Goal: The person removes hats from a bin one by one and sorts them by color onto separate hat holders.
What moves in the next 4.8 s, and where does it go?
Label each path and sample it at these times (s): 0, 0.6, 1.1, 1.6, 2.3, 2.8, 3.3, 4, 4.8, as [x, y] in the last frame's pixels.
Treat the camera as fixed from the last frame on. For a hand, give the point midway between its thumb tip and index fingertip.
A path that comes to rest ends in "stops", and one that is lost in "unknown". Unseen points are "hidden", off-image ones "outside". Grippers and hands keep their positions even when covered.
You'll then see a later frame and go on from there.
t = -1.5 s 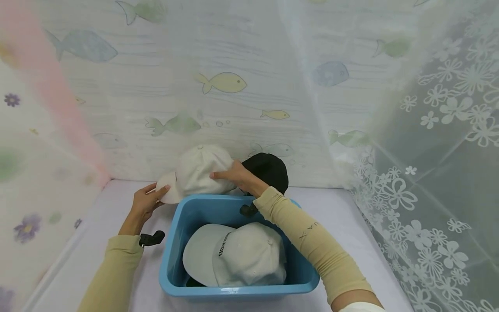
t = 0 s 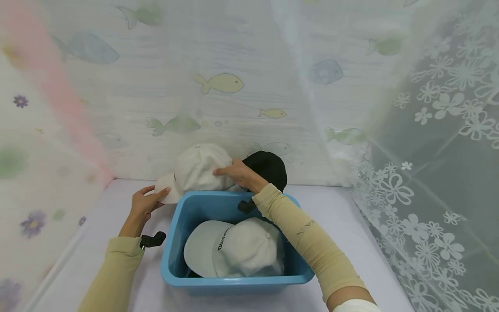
cream baseball cap: [200, 171] [207, 180] stops
white cap with dark lettering: [238, 249] [238, 249] [238, 249] [238, 249] [238, 249] [238, 249] [249, 265] [249, 261] [252, 261]
left hand: [160, 188] [148, 166] [194, 160] [252, 192] [267, 224] [268, 239] [269, 249] [269, 245] [267, 233]
right hand: [217, 167] [236, 169] [272, 198] [290, 236] [291, 242] [293, 243] stops

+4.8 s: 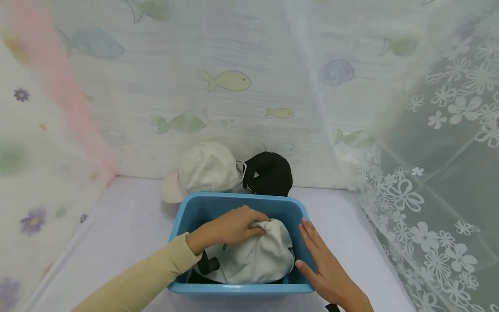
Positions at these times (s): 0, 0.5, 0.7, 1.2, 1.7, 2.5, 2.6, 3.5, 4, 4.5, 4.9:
white cap with dark lettering: [249, 255] [253, 247] [254, 245] [250, 239] [236, 229] [226, 218] [225, 215] [190, 152] [205, 159] [207, 162] [206, 164]
left hand: [267, 230] [266, 218] [265, 212] [254, 204] [241, 194] [226, 178] [223, 175] [175, 116] [194, 126] [201, 134] [199, 141]

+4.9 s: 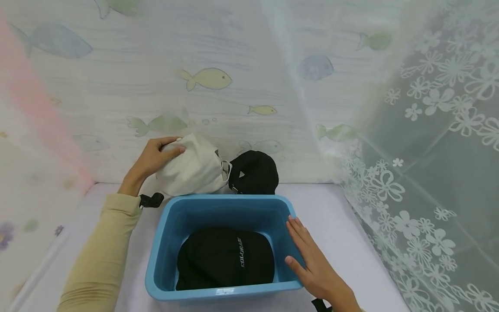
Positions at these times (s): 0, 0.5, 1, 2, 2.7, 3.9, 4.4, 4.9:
left hand: [181, 143] [183, 149] [183, 152] [150, 157] [126, 195] [145, 191] [140, 186] [138, 181]
right hand: [283, 238] [284, 238] [288, 240] [285, 239] [225, 173] [210, 147] [208, 156] [204, 157]

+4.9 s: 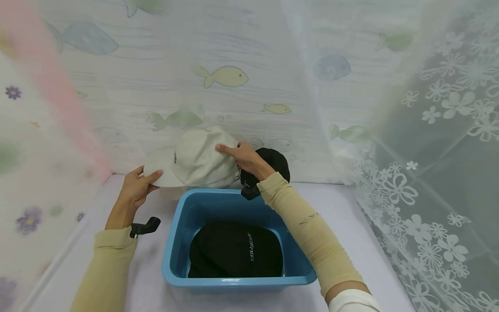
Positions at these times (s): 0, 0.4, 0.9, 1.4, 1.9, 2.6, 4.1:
white cap with dark lettering: [198, 159] [199, 159] [199, 161] [200, 166] [199, 164] [201, 169] [203, 170]
left hand: [156, 167] [158, 167] [160, 169] [165, 179] [163, 175] [166, 184] [158, 199]
right hand: [218, 149] [217, 152] [219, 153] [217, 158] [217, 157] [218, 162] [227, 183]

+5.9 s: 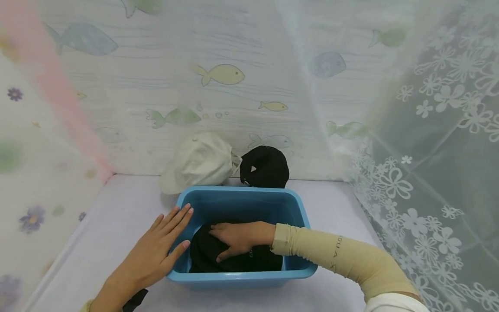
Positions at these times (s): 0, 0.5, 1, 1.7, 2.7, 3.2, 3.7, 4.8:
black cap with white lettering: [234, 256] [236, 255] [236, 251] [238, 248] [239, 242] [245, 228] [264, 193] [267, 167]
right hand: [210, 244] [212, 256] [216, 247] [228, 235] [240, 223] [255, 205] [279, 171] [267, 145]

